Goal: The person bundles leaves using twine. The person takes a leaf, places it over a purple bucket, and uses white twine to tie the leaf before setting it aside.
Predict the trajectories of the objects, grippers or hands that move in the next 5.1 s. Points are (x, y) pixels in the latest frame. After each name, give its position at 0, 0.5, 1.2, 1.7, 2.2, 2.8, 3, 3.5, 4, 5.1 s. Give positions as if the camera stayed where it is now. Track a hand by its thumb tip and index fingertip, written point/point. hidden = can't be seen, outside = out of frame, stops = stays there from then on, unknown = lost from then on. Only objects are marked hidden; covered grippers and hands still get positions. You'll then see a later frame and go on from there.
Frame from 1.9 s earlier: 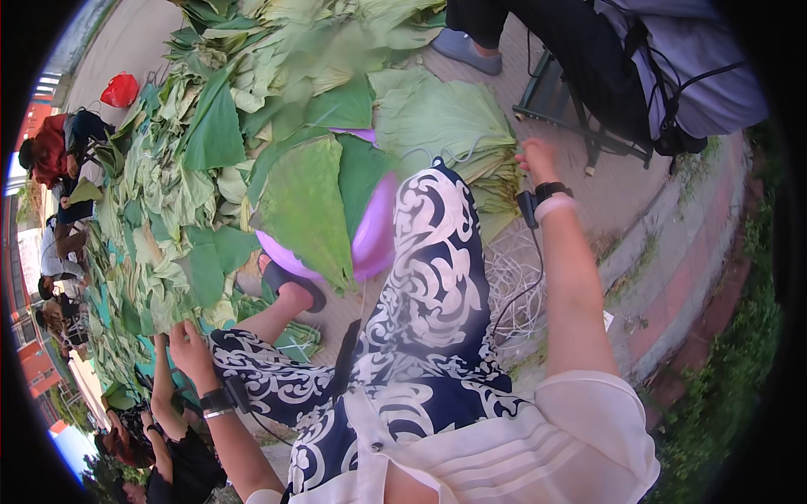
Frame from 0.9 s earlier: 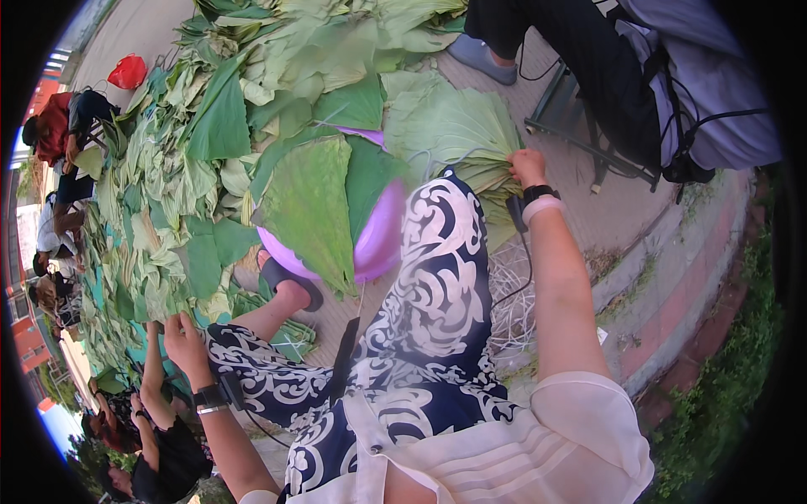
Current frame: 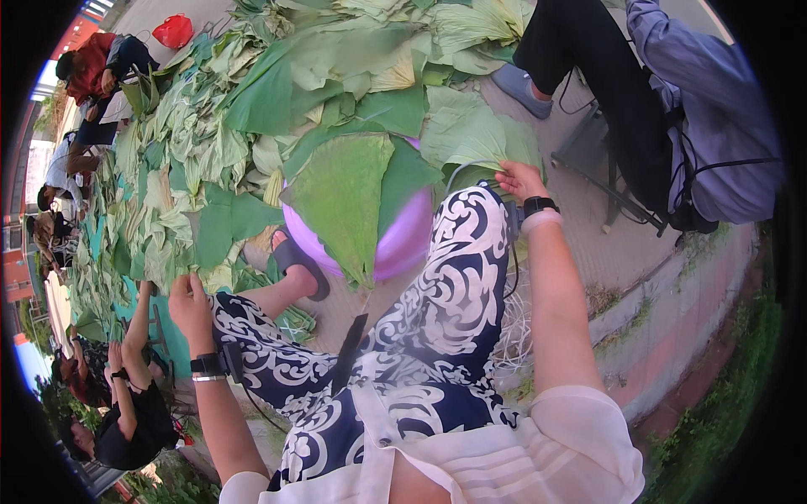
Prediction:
large green lotus leaf: (472, 136) (451, 100) outside (309, 114) (341, 177) (348, 178) (339, 178) (343, 191) stops
large green lotus leaf: hidden (457, 165) (457, 165) (457, 165) (457, 165) (457, 165) (457, 165) (457, 165) (457, 165) (493, 150)
left hand: (192, 273)/(191, 278) (194, 273)/(193, 280) (195, 275)/(196, 282) (193, 274)/(194, 282) (192, 272)/(194, 281) (192, 277)/(190, 279) (191, 275)/(188, 276) (293, 255)/(283, 240) (272, 259)/(260, 234) (194, 264)/(182, 260)
right hand: (501, 159)/(503, 161) (490, 95)/(485, 95) outside (339, 184)/(331, 175) (354, 247)/(362, 236) (350, 250)/(359, 240) (330, 252)/(336, 238) (252, 354)/(220, 314) (391, 196)/(395, 163) (550, 169)/(548, 176)

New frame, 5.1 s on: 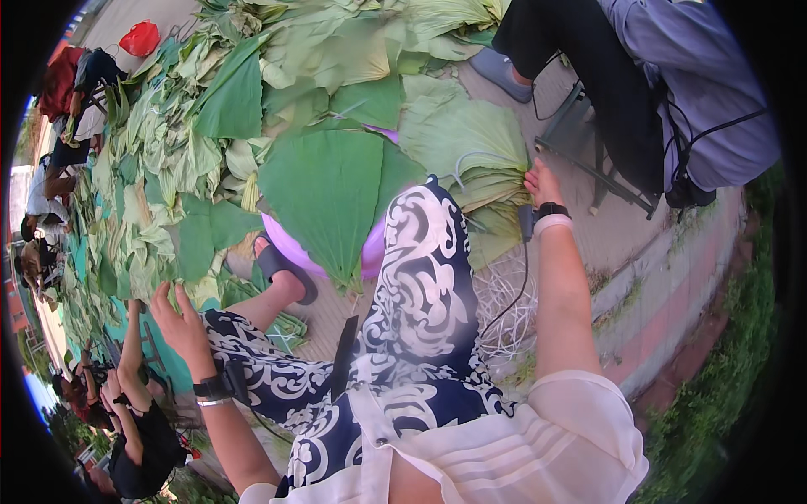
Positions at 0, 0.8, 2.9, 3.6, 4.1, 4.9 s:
large green lotus leaf: (475, 136) (465, 138) hidden (177, 174) (240, 218) (502, 77)
left hand: (177, 286)/(165, 282) (179, 287)/(169, 283) (180, 283)/(180, 285) (231, 270)/(231, 256) (327, 242)/(344, 221) (518, 265)/(525, 241)
right hand: (536, 154)/(533, 160) (500, 164)/(505, 168) unknown

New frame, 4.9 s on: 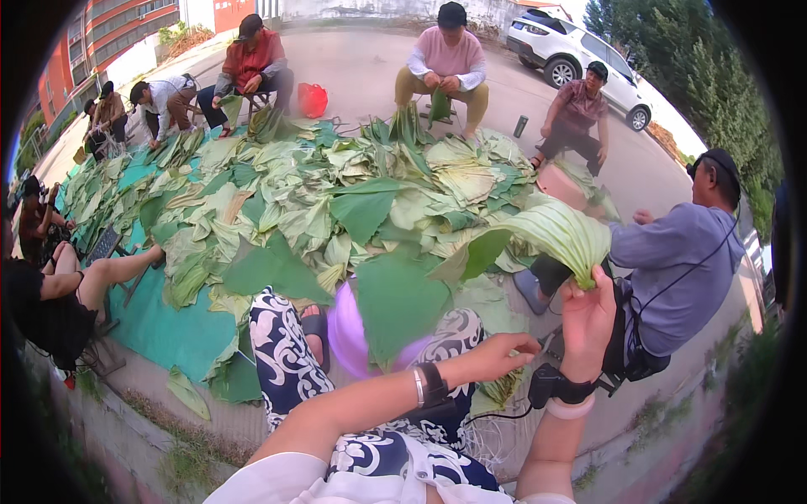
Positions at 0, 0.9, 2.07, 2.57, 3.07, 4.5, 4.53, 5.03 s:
large green lotus leaf: (542, 236) (447, 239) (394, 296) stops
white twine: (356, 383) (356, 383) (356, 383) (375, 381) (372, 379) (379, 363) (377, 360) (377, 318)
left hand: (521, 348)/(526, 340) (343, 322)/(349, 323) (350, 314)/(354, 316) (353, 315)/(355, 317) (352, 318)/(354, 320) (379, 347)/(384, 337) (381, 348)/(386, 337) (384, 345)/(389, 351)
right hand: (599, 268)/(591, 263) (440, 270)/(440, 263) (366, 401)/(367, 400) (376, 392)/(380, 388) (371, 387)/(377, 391) (388, 339)/(385, 338) (387, 340)/(383, 338) (409, 271)/(404, 273)

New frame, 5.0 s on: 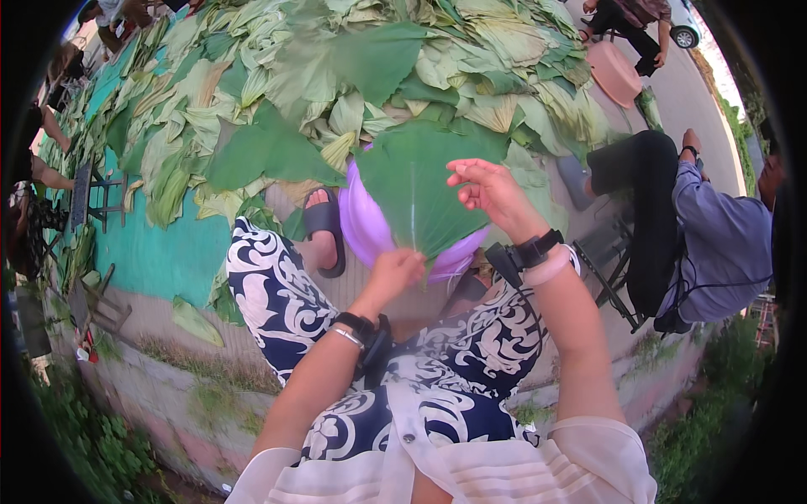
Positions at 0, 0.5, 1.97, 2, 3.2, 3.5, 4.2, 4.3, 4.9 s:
white twine: (414, 227) (401, 241) (399, 214) (398, 213) (432, 187) (429, 185) (421, 194) stops
left hand: (417, 254)/(423, 259) (411, 267)/(416, 270) (409, 241)/(413, 240) (408, 238)/(412, 237) (407, 182)/(407, 184) (425, 181)/(434, 183) (414, 189)/(414, 187) (406, 187)/(404, 185) (403, 180)/(398, 178)
right hand: (463, 166)/(453, 166) (464, 141)/(469, 149) (468, 145)/(457, 148) (464, 153)/(453, 155) (437, 185)/(427, 190) (441, 187)/(430, 191) (442, 189)/(425, 195) (451, 190)/(430, 196) (426, 196)/(432, 208)

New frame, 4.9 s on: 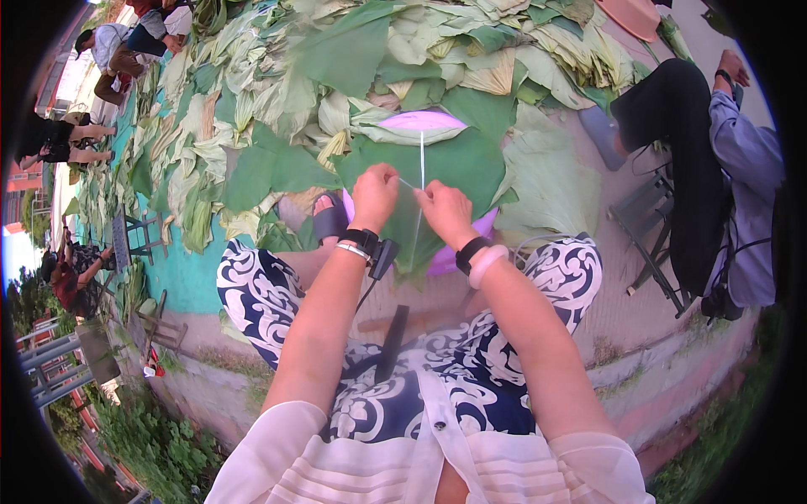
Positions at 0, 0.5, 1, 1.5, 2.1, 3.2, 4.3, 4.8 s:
white twine: (421, 186) (429, 165) (438, 169) (440, 172) (437, 175) (432, 170) (428, 171) (424, 182)
left hand: (393, 174)/(390, 173) (425, 185)/(424, 174) (432, 183)/(437, 174) (435, 191)/(440, 187) (430, 180)/(432, 181) (430, 185)/(429, 183) (426, 179)/(432, 188) (417, 180)/(421, 190)
right hand: (416, 188)/(429, 198) (430, 185)/(435, 192) (439, 175)/(436, 195) (444, 175)/(442, 196) (436, 173)/(438, 198) (436, 164)/(436, 181) (430, 178)/(426, 166) (428, 192)/(432, 187)

